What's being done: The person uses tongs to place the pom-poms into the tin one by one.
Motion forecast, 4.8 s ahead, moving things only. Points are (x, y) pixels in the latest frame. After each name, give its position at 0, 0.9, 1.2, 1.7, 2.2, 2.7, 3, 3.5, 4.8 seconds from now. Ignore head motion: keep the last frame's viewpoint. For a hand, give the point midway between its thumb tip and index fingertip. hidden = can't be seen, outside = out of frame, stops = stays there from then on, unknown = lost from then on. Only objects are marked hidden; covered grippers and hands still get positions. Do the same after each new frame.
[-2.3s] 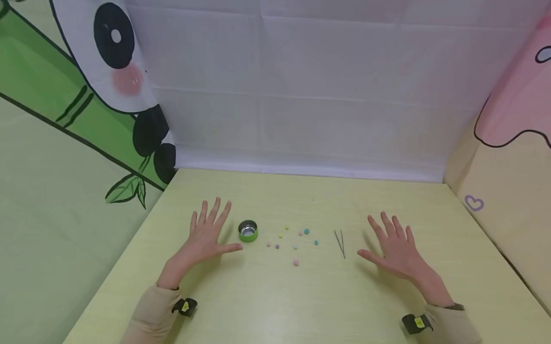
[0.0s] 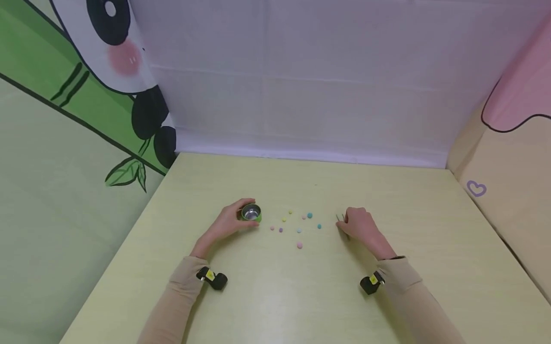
metal tweezers: (343, 223) (338, 218) (335, 218) (329, 222) (328, 225) (322, 229) (318, 225) (295, 216) (258, 206)
small blue pom-pom: (319, 226) (319, 226) (319, 226) (319, 226) (319, 226) (316, 228) (311, 225) (291, 216) (251, 210)
right hand: (334, 225) (332, 221) (328, 220) (322, 223) (321, 228) (319, 230) (315, 225) (297, 217) (260, 209)

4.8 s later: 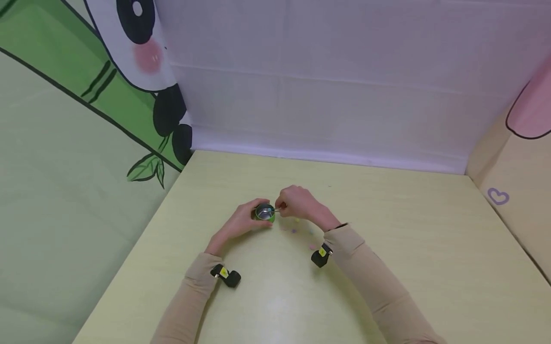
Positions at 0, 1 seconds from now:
metal tweezers: (277, 209) (292, 208)
right hand: (275, 210) (288, 210)

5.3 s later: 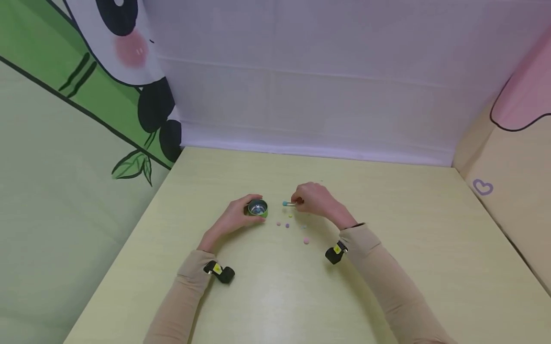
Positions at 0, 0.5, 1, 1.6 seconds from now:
metal tweezers: (294, 204) (279, 204) stops
large blue pom-pom: (285, 204) (270, 204) stops
right hand: (288, 205) (274, 205) (268, 207) (274, 205)

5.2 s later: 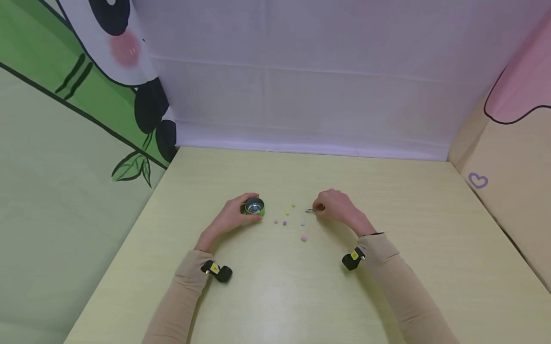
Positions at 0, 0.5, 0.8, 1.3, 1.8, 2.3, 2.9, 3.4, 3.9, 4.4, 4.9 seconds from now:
metal tweezers: (316, 210) (313, 206) (308, 203) (301, 200) (286, 201) (273, 201) (268, 203) (271, 203) (283, 199) (294, 200) (302, 200)
small pink pom-pom: (307, 211) (304, 207) (300, 205) (293, 201) (278, 202) (264, 202) (259, 206) hidden hidden hidden hidden
right hand: (308, 211) (305, 207) (304, 205) (297, 201) (282, 202) (269, 202) (267, 204) (269, 203) (280, 200) (290, 201) (296, 203)

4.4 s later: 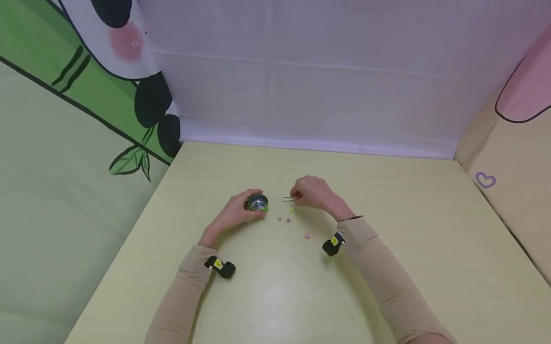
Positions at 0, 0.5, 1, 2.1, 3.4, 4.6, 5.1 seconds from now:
metal tweezers: (293, 199) (302, 199) (300, 204) (301, 205) (288, 203) (270, 198) (267, 201)
yellow pom-pom: (295, 203) (295, 203) (295, 203) (293, 206) (280, 204) (262, 200) (259, 204)
right hand: (289, 200) (296, 201) (293, 207) (294, 206) (283, 203) (267, 199) (264, 201)

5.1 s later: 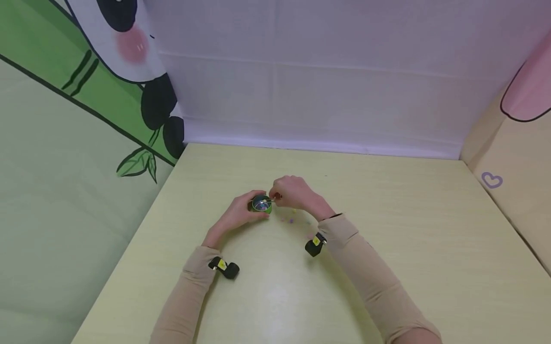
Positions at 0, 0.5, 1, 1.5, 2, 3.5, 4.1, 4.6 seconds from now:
metal tweezers: (273, 200) (273, 199) (276, 204) (287, 206) (296, 211) (295, 207) (290, 201) (282, 201)
yellow pom-pom: (291, 214) (291, 214) (291, 214) (291, 214) (291, 214) (287, 209) (282, 203) (273, 203)
right hand: (270, 200) (272, 201) (273, 204) (283, 206) (292, 211) (290, 208) (286, 203) (277, 200)

